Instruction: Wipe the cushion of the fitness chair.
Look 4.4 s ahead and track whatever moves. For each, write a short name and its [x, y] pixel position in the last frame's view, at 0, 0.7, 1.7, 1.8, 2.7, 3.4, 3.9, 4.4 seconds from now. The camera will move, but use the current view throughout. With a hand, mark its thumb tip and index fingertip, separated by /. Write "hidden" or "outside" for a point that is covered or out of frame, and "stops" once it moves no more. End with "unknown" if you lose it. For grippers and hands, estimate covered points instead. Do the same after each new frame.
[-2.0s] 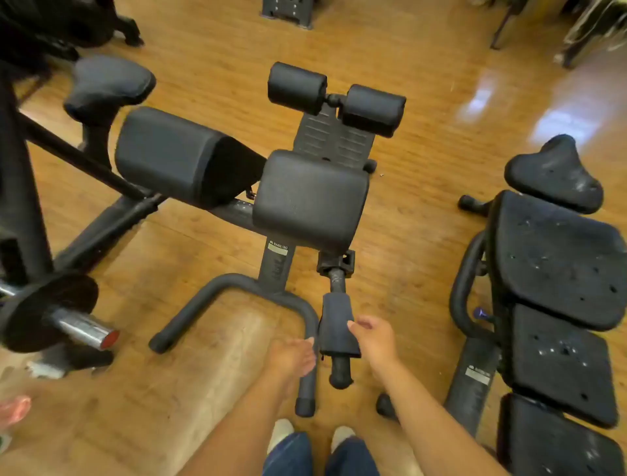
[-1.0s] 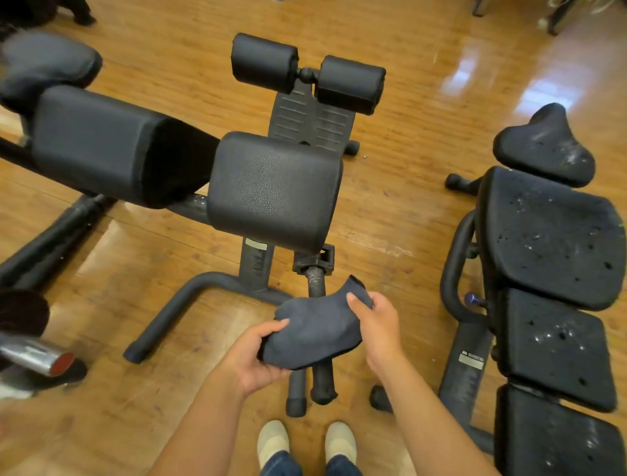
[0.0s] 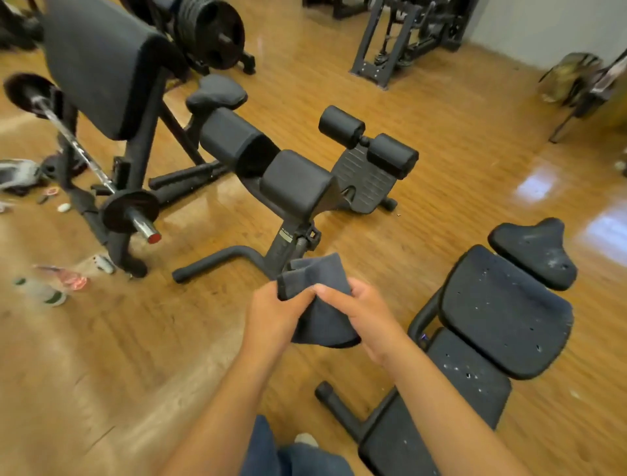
dark grey rag: [320, 301] outside outside outside [387, 434] outside [389, 422] outside
left hand: [313, 285]/[310, 291] outside outside outside outside/[383, 473] outside/[384, 474] stops
right hand: [311, 285]/[315, 289] outside outside outside [396, 460]/[376, 442] outside [389, 434]/[371, 418] outside

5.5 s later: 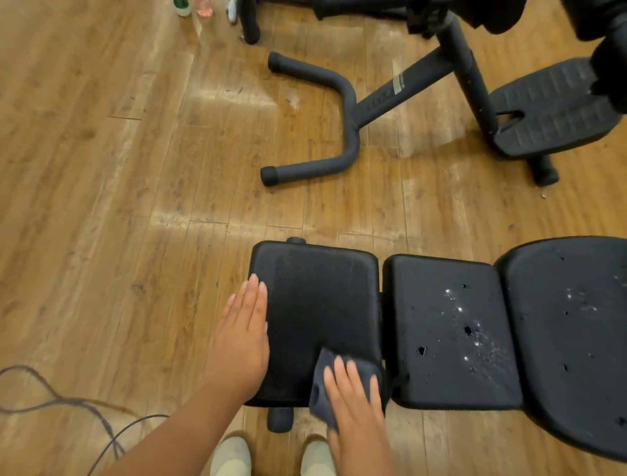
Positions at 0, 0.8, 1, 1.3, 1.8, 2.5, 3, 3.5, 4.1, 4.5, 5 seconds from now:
dark grey rag: [345, 388] [363, 253] [364, 287] [362, 390] [367, 258] [313, 252] [370, 262] [329, 396] [357, 390] [448, 352] [420, 358]
left hand: [260, 320]/[258, 285] [260, 320]/[258, 284] [260, 319]/[258, 285] [260, 319]/[258, 286] [259, 322]/[260, 285] [257, 323]/[259, 285] [258, 320]/[257, 286] [259, 320]/[256, 286] [259, 319]/[255, 286] [384, 322]/[373, 287] [377, 326]/[370, 291]
right hand: [327, 422]/[322, 357] [357, 262]/[354, 231] [358, 309]/[357, 268] [356, 407]/[357, 352] [353, 266]/[363, 238] [293, 255]/[297, 224] [360, 276]/[364, 241] [305, 415]/[321, 356] [345, 412]/[350, 364] [467, 349]/[450, 351] [395, 404]/[399, 342]

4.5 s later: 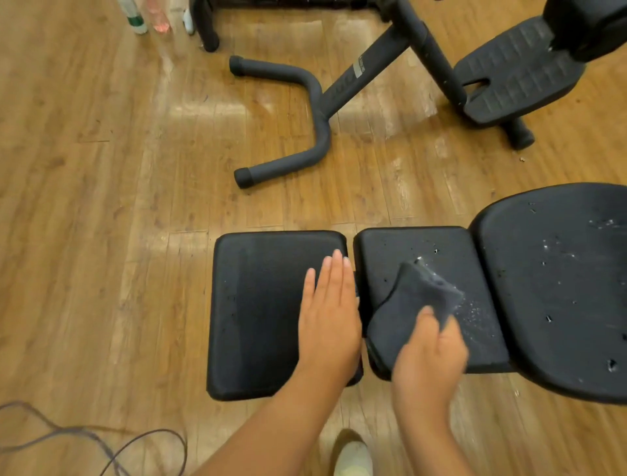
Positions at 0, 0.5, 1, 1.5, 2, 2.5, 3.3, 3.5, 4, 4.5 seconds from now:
dark grey rag: [411, 312] [400, 329] [384, 230] [406, 361] [403, 240] [418, 341] [444, 364] [441, 317] [438, 265] [458, 316]
right hand: [430, 307]/[412, 311] [380, 379]/[375, 315] [367, 246]/[365, 214] [391, 395]/[379, 335] [382, 255]/[381, 222] [412, 376]/[389, 327] [441, 413]/[415, 353] [434, 349]/[413, 307] [425, 286]/[416, 253] [451, 341]/[430, 304]

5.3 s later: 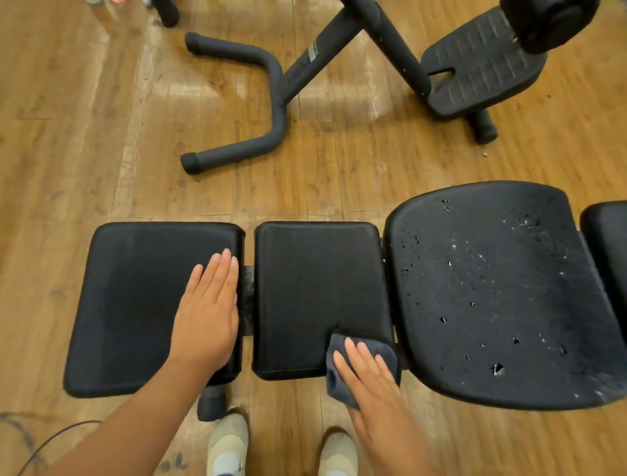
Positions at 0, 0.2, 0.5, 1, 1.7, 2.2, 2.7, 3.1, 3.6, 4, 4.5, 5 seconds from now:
dark grey rag: [361, 368] [372, 356] [375, 345] [373, 233] [313, 226] [345, 227] [323, 229] [370, 233] [379, 329] [375, 227] [386, 341] [320, 367]
left hand: [231, 291]/[227, 260] [240, 293]/[227, 261] [315, 317]/[302, 285] [313, 318]/[302, 289] [310, 327]/[303, 296] [310, 323]/[305, 289] [307, 326]/[301, 292] [310, 322]/[303, 289] [311, 316]/[304, 288] [310, 321]/[304, 287] [311, 320]/[304, 286] [290, 314]/[300, 286]
right hand: [345, 415]/[333, 347] [352, 385]/[349, 337] [351, 389]/[354, 325] [356, 243]/[362, 212] [303, 237]/[295, 202] [333, 232]/[337, 200] [315, 242]/[308, 205] [358, 248]/[357, 214] [357, 368]/[362, 315] [361, 239]/[365, 212] [364, 358]/[375, 316] [298, 393]/[309, 339]

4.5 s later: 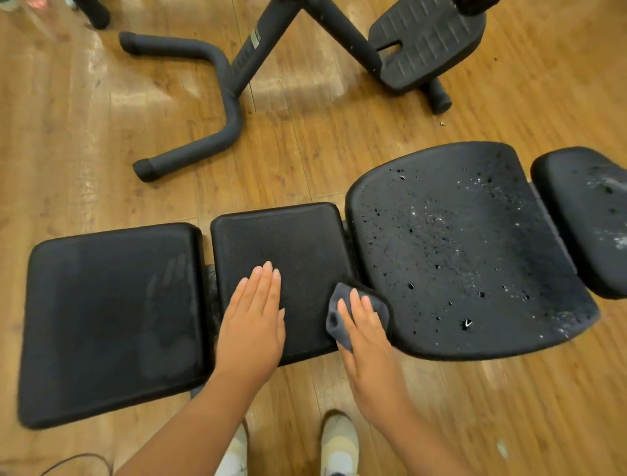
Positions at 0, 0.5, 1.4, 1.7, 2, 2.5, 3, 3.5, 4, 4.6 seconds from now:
dark grey rag: [356, 315] [294, 352] [269, 366] [318, 345] [347, 308] [330, 202] [355, 336] [466, 282] [391, 276] [363, 204]
left hand: [280, 307]/[269, 275] [258, 304]/[266, 275] [257, 303]/[267, 274] [259, 304]/[265, 275] [253, 309]/[268, 273] [252, 309]/[271, 272] [253, 306]/[267, 269] [358, 253]/[340, 226] [349, 259]/[337, 230] [342, 262]/[332, 234]
right hand: [338, 336]/[342, 293] [275, 381]/[279, 327] [243, 399]/[257, 339] [314, 378]/[303, 328] [331, 336]/[338, 290] [321, 215]/[323, 182] [350, 365]/[330, 319] [451, 300]/[464, 260] [383, 301]/[369, 268] [350, 221]/[344, 199]

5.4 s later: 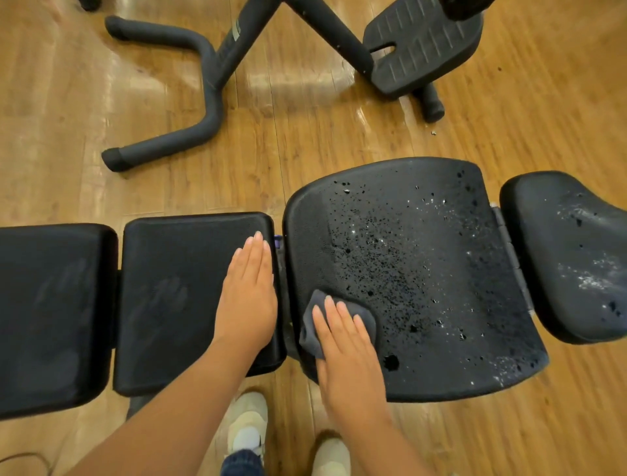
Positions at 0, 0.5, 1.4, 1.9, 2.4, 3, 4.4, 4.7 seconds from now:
dark grey rag: [336, 326] [317, 182] [342, 367] [337, 188] [365, 335] [379, 360] [387, 364] [389, 367]
right hand: [320, 353]/[318, 309] [300, 192]/[301, 163] [329, 385]/[323, 340] [326, 203]/[322, 173] [358, 366]/[339, 323] [382, 393]/[351, 344] [377, 404]/[359, 351] [383, 402]/[358, 352]

